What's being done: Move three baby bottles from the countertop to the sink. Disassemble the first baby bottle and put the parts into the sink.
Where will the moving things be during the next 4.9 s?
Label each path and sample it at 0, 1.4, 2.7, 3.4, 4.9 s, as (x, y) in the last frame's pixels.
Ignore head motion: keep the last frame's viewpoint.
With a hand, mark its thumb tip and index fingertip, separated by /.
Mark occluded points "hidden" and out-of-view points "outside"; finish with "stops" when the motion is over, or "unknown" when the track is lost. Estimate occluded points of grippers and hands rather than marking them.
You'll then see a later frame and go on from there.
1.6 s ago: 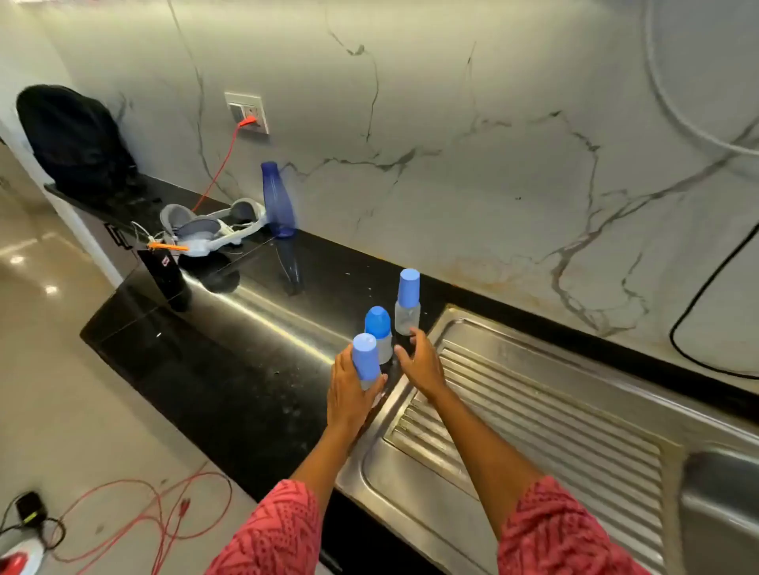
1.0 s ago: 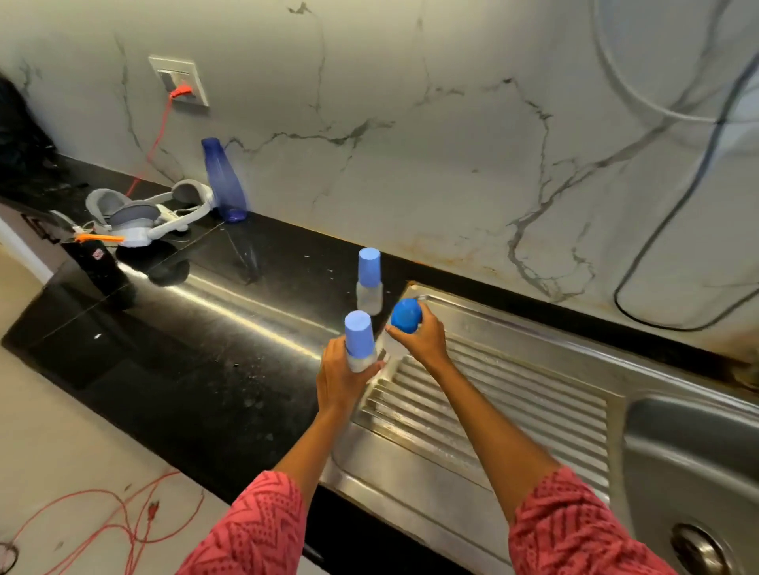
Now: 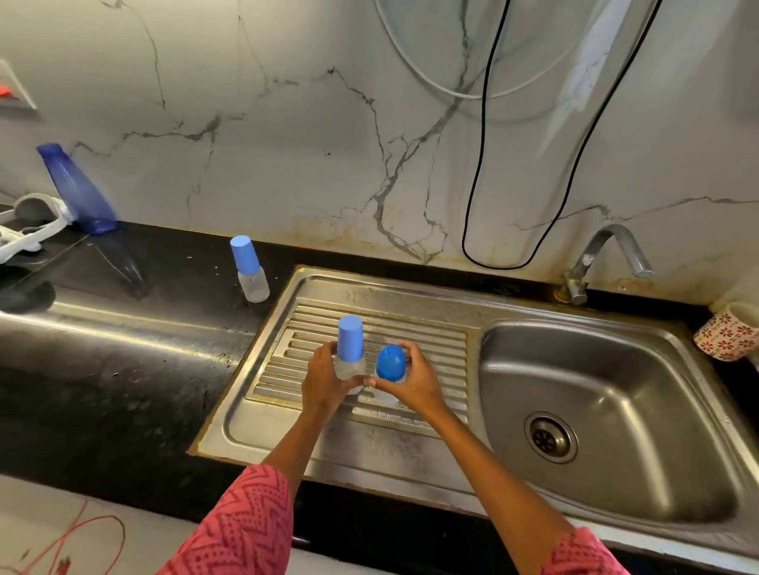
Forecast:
clear baby bottle body: (254, 285) (252, 285) (553, 372) (566, 405) (530, 427)
light blue bottle cap: (244, 254) (239, 251) (599, 339) (629, 371) (639, 446)
left hand: (374, 378)/(338, 348) (229, 340)/(211, 326) (592, 380)/(560, 345) (608, 411)/(577, 381) (572, 440)/(549, 408)
right hand: (365, 383)/(393, 346) (234, 263)/(245, 230) (577, 337)/(600, 341) (609, 374)/(604, 361) (634, 465)/(611, 428)

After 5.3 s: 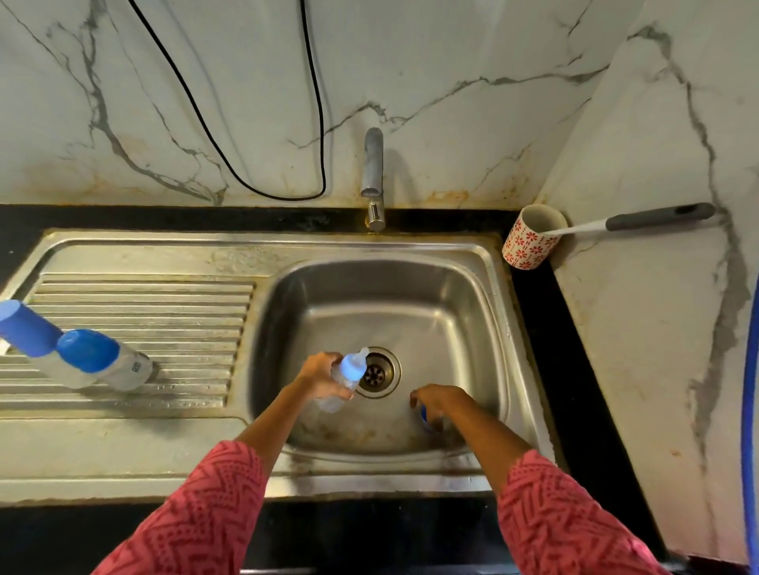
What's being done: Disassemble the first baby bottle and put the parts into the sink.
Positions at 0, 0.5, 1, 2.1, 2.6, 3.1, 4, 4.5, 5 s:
clear baby bottle body: (337, 390) (352, 376) (345, 379) (358, 344) (366, 335) (357, 370) (350, 418) (354, 426) (354, 426)
blue screw ring with clear nipple: (353, 366) (371, 342) (369, 336) (371, 307) (371, 287) (381, 343) (388, 334) (376, 327) (377, 316)
left hand: (354, 397)/(344, 368) (377, 371)/(355, 353) (370, 367)/(357, 352) (379, 347)/(358, 332) (386, 341)/(381, 322) (383, 379)/(365, 356) (344, 427)/(351, 402) (375, 312)/(387, 316) (368, 309)/(382, 308)
right hand: (434, 425)/(416, 401) (356, 337)/(381, 348) (347, 330)/(376, 339) (351, 305)/(360, 317) (344, 299)/(349, 306) (355, 337)/(389, 347) (392, 352)/(381, 329) (378, 339)/(369, 311) (382, 312)/(377, 307)

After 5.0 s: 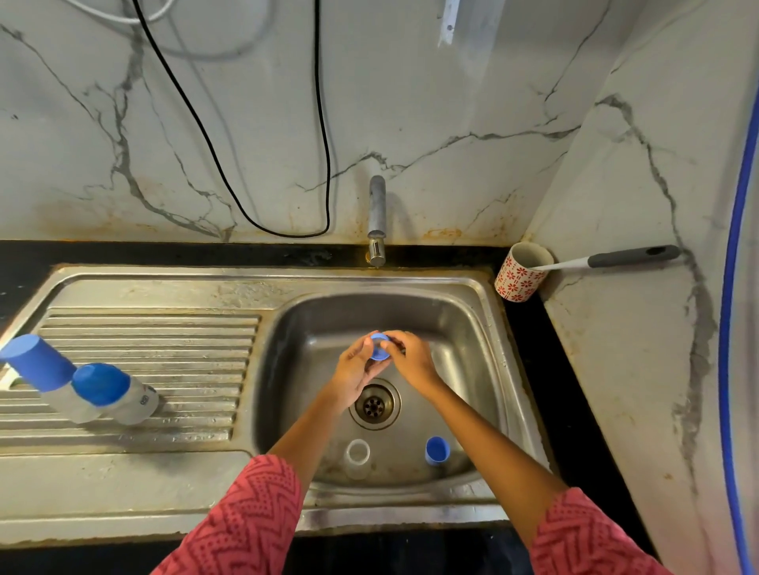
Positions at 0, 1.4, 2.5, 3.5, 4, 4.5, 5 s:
blue screw ring with clear nipple: (379, 347) (376, 364) (384, 359) (377, 358) (380, 355) (382, 351) hidden
left hand: (370, 340)/(383, 339) (370, 366)/(377, 358) (385, 358)/(384, 351) (370, 342)/(380, 362) (368, 330)/(374, 358) (372, 330)/(378, 351) (373, 330)/(373, 351)
right hand: (384, 343)/(379, 339) (376, 365)/(381, 353) (388, 336)/(381, 364) (389, 333)/(386, 358) (394, 323)/(387, 344) (381, 331)/(384, 355) (399, 329)/(386, 364)

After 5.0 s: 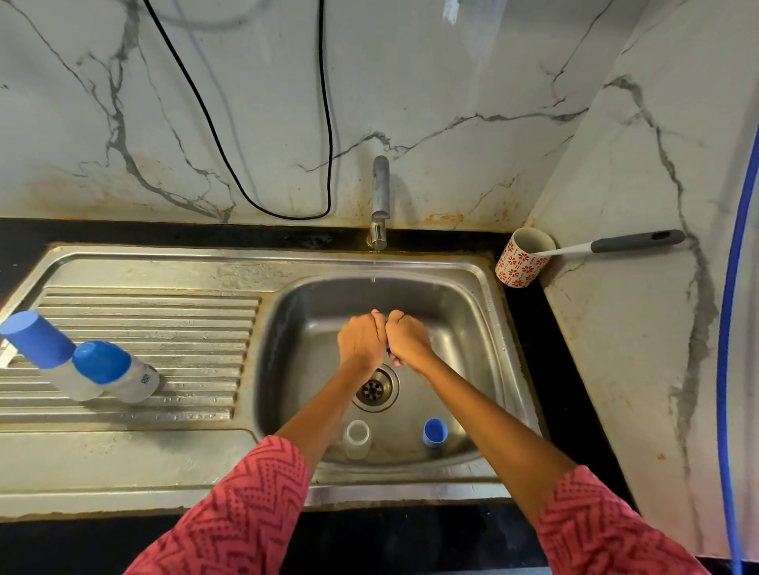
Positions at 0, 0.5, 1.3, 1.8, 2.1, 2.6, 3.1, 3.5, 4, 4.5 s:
blue screw ring with clear nipple: hidden hidden (372, 315) (363, 308) (365, 314) (370, 320) (376, 328) (368, 310) (386, 322) (381, 332)
left hand: (375, 312)/(374, 333) (376, 313)/(379, 339) (363, 309)/(379, 327) (349, 311)/(366, 319) (350, 305)/(375, 319) (372, 305)/(392, 330) (374, 312)/(384, 334) (351, 292)/(379, 305) (375, 311)/(389, 314) (372, 322)/(385, 325)
right hand: (400, 312)/(388, 346) (380, 307)/(384, 327) (375, 321)/(374, 331) (369, 313)/(365, 322) (391, 288)/(384, 292) (372, 302)/(381, 318) (380, 302)/(382, 318) (379, 319)/(368, 311) (389, 317)/(383, 311) (386, 330)/(384, 332)

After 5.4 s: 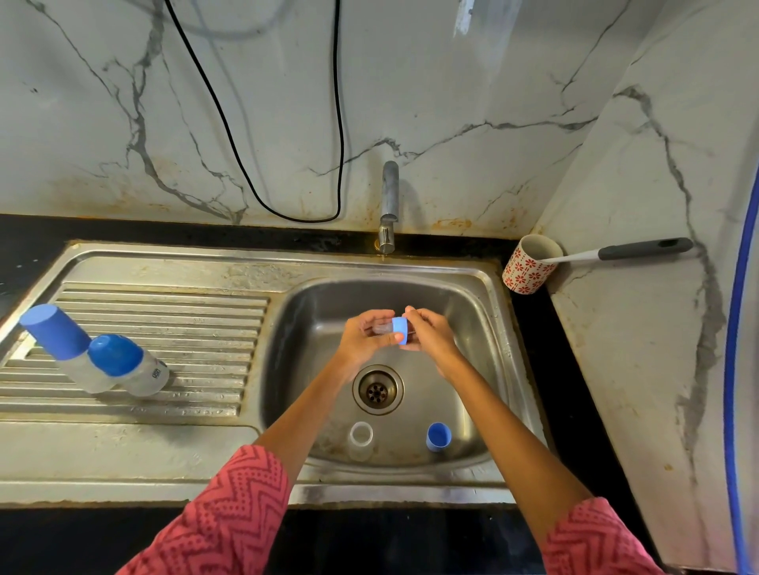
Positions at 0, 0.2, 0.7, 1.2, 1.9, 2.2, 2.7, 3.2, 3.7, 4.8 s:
blue screw ring with clear nipple: (398, 331) (398, 326) (396, 331) (389, 340) (384, 345) (386, 343) (386, 335) (386, 329) hidden (368, 320)
left hand: (400, 338)/(394, 316) (401, 338)/(393, 315) (396, 330)/(393, 324) (375, 322)/(382, 348) (389, 336)/(391, 345) (388, 336)/(397, 341) (380, 333)/(385, 326) (375, 324)/(390, 328) (377, 326)/(389, 343) (354, 304)/(378, 328)
right hand: (406, 313)/(401, 321) (405, 312)/(400, 324) (400, 319)/(393, 328) (389, 321)/(382, 334) (394, 344)/(383, 335) (393, 344)/(387, 336) (393, 335)/(393, 325) (381, 343)/(388, 332) (385, 314)/(391, 332) (373, 320)/(382, 310)

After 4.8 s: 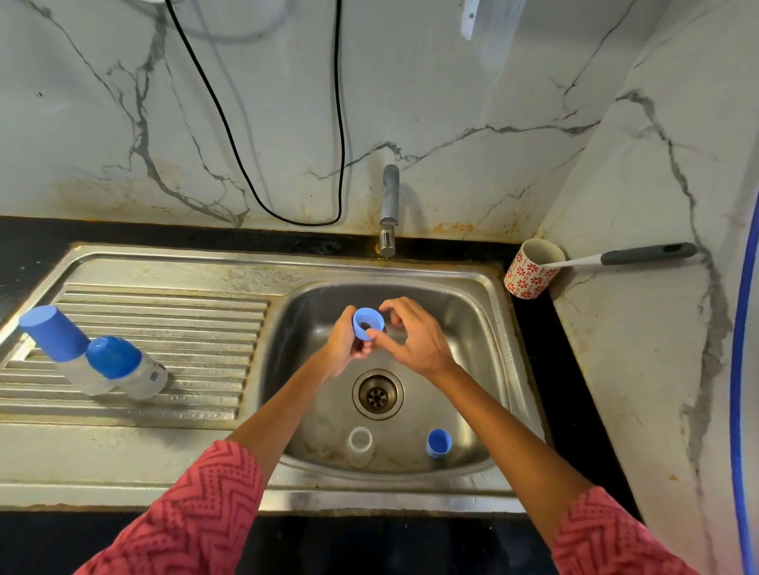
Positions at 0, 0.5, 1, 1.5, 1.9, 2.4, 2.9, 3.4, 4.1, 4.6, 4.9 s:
blue screw ring with clear nipple: (368, 324) (374, 316) (380, 317) (385, 323) (400, 329) (397, 336) (393, 332) (390, 337) stops
left hand: (353, 308)/(377, 333) (358, 298)/(378, 313) (372, 317)/(376, 306) (375, 321)/(381, 313) (391, 327)/(392, 323) (388, 329)/(393, 326) (386, 333)/(395, 332) (385, 331)/(395, 334) (383, 332)/(391, 337) (366, 318)/(383, 326) (378, 333)/(388, 330)
right hand: (372, 324)/(381, 314) (369, 331)/(375, 304) (387, 318)/(389, 307) (395, 323)/(390, 324) (399, 333)/(399, 329) (400, 336)/(396, 335) (407, 332)/(407, 328) (390, 341)/(387, 337) (384, 346)/(389, 352) (396, 335)/(389, 333) (385, 333)/(381, 331)

